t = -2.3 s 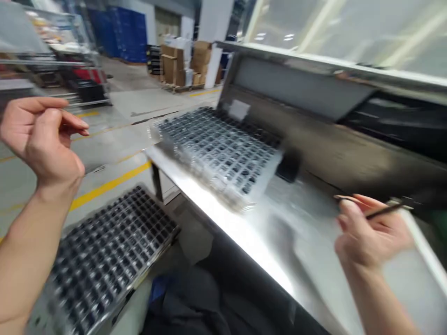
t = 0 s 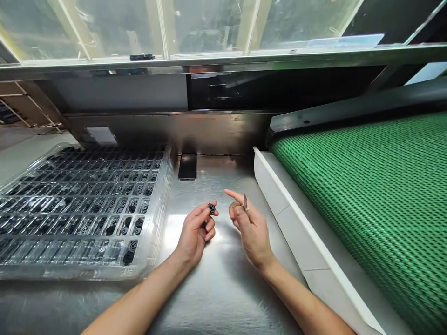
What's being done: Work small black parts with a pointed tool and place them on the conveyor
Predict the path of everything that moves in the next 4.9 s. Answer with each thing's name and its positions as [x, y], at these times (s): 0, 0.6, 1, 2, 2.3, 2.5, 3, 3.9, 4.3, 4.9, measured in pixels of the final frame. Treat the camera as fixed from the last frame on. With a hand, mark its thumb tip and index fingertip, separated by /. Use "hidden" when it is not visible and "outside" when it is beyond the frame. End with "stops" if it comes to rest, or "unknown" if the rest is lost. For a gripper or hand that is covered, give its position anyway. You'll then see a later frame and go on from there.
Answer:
craft knife with cream handle: [245, 203] [223, 205] [224, 211] [225, 211] [227, 210] [225, 210] [225, 210] [242, 208] [220, 230] [223, 223]
small black plastic part: [212, 208] [213, 208] [207, 202] [208, 202] [208, 202] [208, 201] [207, 200] [213, 212] [202, 207] [205, 210]
small black plastic part: hidden hidden hidden hidden hidden hidden hidden [204, 230] [201, 225] [211, 219]
left hand: [213, 207]/[215, 204] [214, 208]/[214, 204] [208, 202]/[209, 196] [210, 204]/[211, 199] [211, 204]/[212, 199] [210, 204]/[211, 197] [210, 205]/[211, 197] [218, 211]/[219, 208] [206, 206]/[204, 207] [209, 209]/[208, 208]
right hand: [233, 204]/[225, 194] [222, 206]/[224, 219] [218, 210]/[223, 218] [219, 210]/[225, 218] [221, 208]/[226, 217] [219, 210]/[225, 217] [220, 209]/[226, 216] [230, 204]/[229, 209] [218, 222]/[213, 221] [219, 221]/[212, 220]

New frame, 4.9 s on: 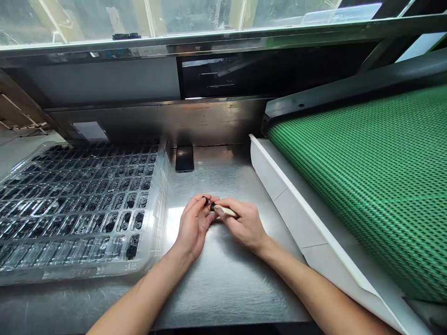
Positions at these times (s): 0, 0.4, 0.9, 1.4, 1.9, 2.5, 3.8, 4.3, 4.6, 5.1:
craft knife with cream handle: [224, 210] [234, 195] [235, 196] [234, 199] [240, 191] [241, 196] [230, 203] stops
small black plastic part: [205, 200] [212, 216] [207, 219] [206, 220] hidden hidden hidden hidden hidden hidden
small black plastic part: [212, 207] [219, 201] [217, 201] [217, 201] [222, 201] [214, 197] stops
left hand: [210, 198]/[209, 198] [218, 198]/[221, 197] [218, 198]/[219, 197] [216, 195]/[220, 196] [226, 203]/[224, 194] [215, 195]/[216, 191] stops
right hand: [220, 209]/[213, 209] [222, 197]/[223, 211] [220, 199]/[221, 200] [220, 200]/[221, 202] [223, 194]/[223, 202] [237, 190]/[228, 177] [223, 201]/[219, 182] stops

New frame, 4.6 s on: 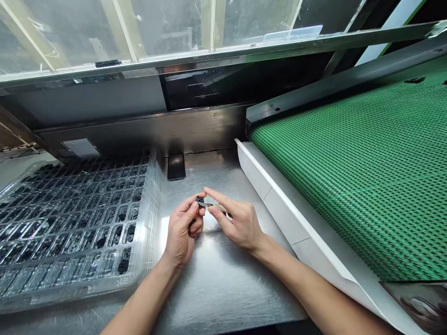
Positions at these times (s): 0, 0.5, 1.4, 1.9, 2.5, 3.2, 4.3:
small black plastic part: [200, 201] [200, 202] [207, 204] [206, 205] [206, 208] hidden hidden
left hand: [199, 201]/[204, 194] [200, 201]/[204, 194] [209, 206]/[213, 202] [207, 205]/[212, 205] [206, 202]/[207, 211] [207, 206]/[208, 205] [3, 259]/[22, 252]
right hand: [211, 207]/[206, 188] [211, 206]/[206, 189] [212, 205]/[209, 202] [213, 203]/[208, 201] [213, 203]/[208, 205] [215, 203]/[210, 204] unknown

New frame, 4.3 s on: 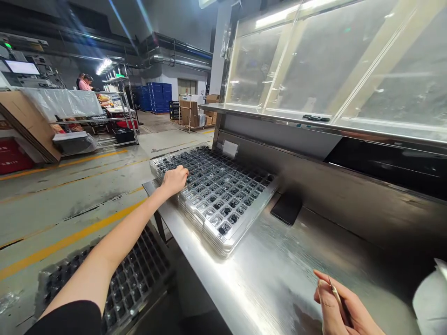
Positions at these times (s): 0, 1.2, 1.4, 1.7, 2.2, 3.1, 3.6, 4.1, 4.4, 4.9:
craft knife with cream handle: hidden hidden hidden hidden [320, 292] [316, 291] [315, 291] [313, 290] [312, 290] [308, 288]
left hand: [186, 174]/[189, 176] [176, 170]/[176, 173] [170, 170]/[171, 172] [167, 179]/[169, 177] stops

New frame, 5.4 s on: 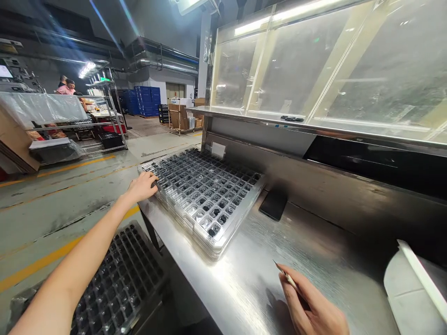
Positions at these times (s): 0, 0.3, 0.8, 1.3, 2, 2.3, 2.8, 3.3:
left hand: [155, 186]/[158, 181] [155, 186]/[158, 182] [156, 178]/[157, 182] [158, 178]/[156, 181] [159, 175]/[155, 178] stops

